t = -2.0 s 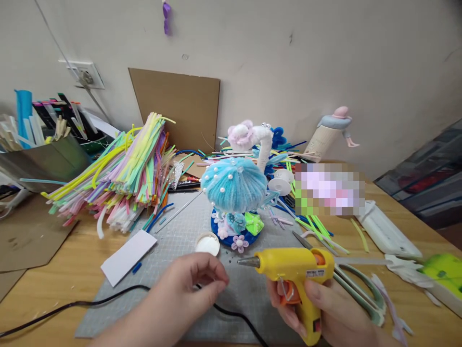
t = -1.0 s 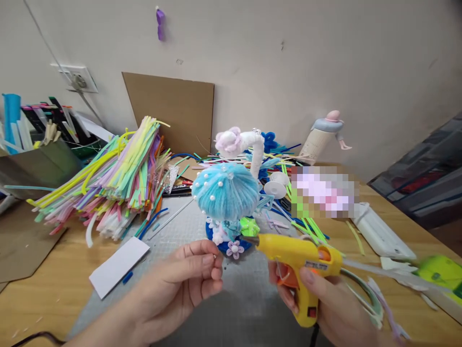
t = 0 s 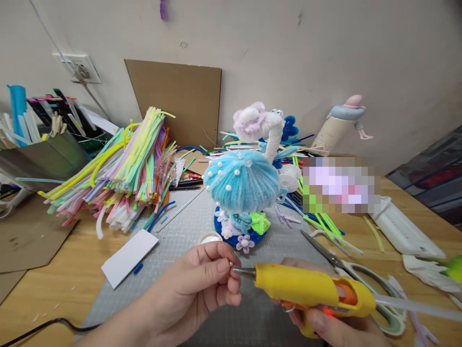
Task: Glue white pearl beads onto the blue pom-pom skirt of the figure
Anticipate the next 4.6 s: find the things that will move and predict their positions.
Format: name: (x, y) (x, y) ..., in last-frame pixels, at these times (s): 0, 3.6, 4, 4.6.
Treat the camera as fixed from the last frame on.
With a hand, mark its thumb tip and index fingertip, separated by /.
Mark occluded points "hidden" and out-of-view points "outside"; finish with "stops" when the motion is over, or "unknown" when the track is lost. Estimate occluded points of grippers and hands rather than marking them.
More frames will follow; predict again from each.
yellow hot glue gun: (307, 289) (317, 309) (317, 278) (278, 301)
white pearl bead: (231, 265) (228, 277) (201, 282) (170, 251)
left hand: (234, 262)/(235, 260) (230, 278)/(225, 276) (202, 286)/(194, 279) (174, 255)/(155, 252)
right hand: (309, 312)/(287, 304) (313, 342)/(284, 326) (317, 299)/(287, 303) (278, 262)/(306, 285)

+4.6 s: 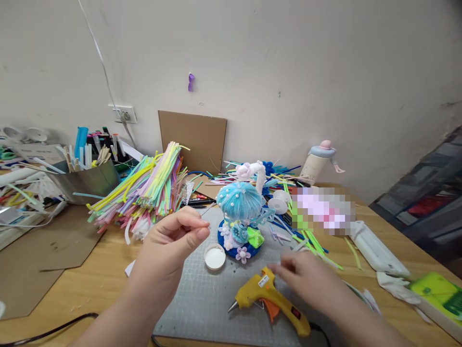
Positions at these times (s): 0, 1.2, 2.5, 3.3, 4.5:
left hand: (211, 229)/(203, 228) (239, 200)/(241, 204) (235, 198)/(238, 205) (235, 198)/(237, 209) (219, 250)/(223, 254)
right hand: (268, 264)/(289, 282) (232, 215)/(267, 172) (231, 218)/(265, 174) (231, 220)/(265, 175) (280, 305)/(282, 306)

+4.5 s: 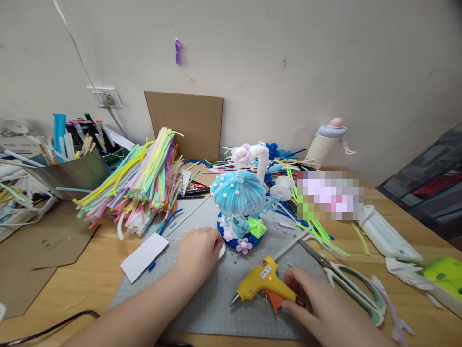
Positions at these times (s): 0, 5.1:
yellow hot glue gun: (263, 281) (282, 283)
left hand: (217, 242)/(222, 246) (227, 273)/(221, 270)
right hand: (284, 297)/(285, 298) (281, 313)/(270, 300)

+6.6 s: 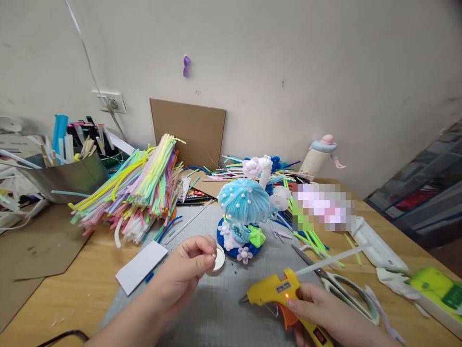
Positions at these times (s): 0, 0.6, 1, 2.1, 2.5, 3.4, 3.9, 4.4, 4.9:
yellow hot glue gun: (282, 291) (296, 321) stops
white pearl bead: (214, 256) (221, 246) (240, 223) (242, 221) (242, 221) hidden hidden hidden hidden
left hand: (216, 257)/(210, 257) (226, 249)/(213, 246) (241, 222)/(237, 222) (232, 222)/(243, 222) (234, 221)/(243, 220) (232, 221)/(241, 223) (236, 219)/(241, 222) (217, 206)/(222, 199) (239, 205)/(236, 206)
right hand: (281, 294)/(288, 314) (262, 246)/(276, 200) (232, 224)/(261, 171) (237, 223)/(264, 181) (238, 224)/(264, 180) (239, 225)/(264, 182) stops

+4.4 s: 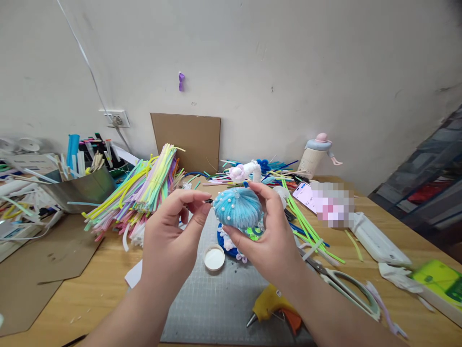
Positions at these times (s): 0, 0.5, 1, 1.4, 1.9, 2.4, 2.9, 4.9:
yellow hot glue gun: (274, 302) (274, 302) (274, 302) (274, 302) (274, 302) (274, 302) (274, 302) (273, 265)
left hand: (207, 207)/(211, 201) (225, 205)/(224, 206) (222, 197)/(220, 207) (194, 190)/(190, 198) (221, 246)/(217, 255) (184, 246)/(185, 236) (207, 249)/(210, 254) (229, 263)/(228, 261)
right hand: (227, 224)/(247, 184) (227, 225)/(247, 187) (227, 226)/(247, 186) (227, 224)/(248, 186) (234, 222)/(248, 186) (297, 270)/(302, 282) (297, 315)/(287, 300) (271, 287)/(269, 298)

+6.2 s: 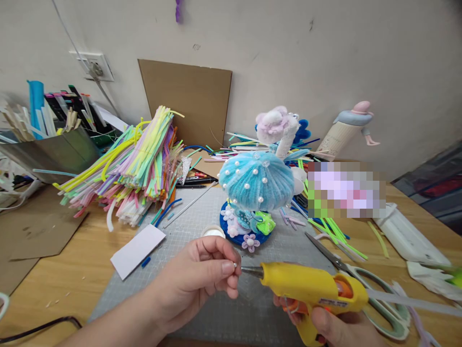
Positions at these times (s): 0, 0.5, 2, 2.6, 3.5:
white pearl bead: (235, 265) (236, 270) stops
left hand: (239, 267)/(236, 263) (243, 274)/(233, 267) (245, 278)/(222, 266) (244, 278)/(221, 265) (241, 276)/(221, 267)
right hand: (304, 329)/(290, 294) (303, 317)/(287, 306) (302, 324)/(290, 307) (301, 323)/(290, 306) unknown

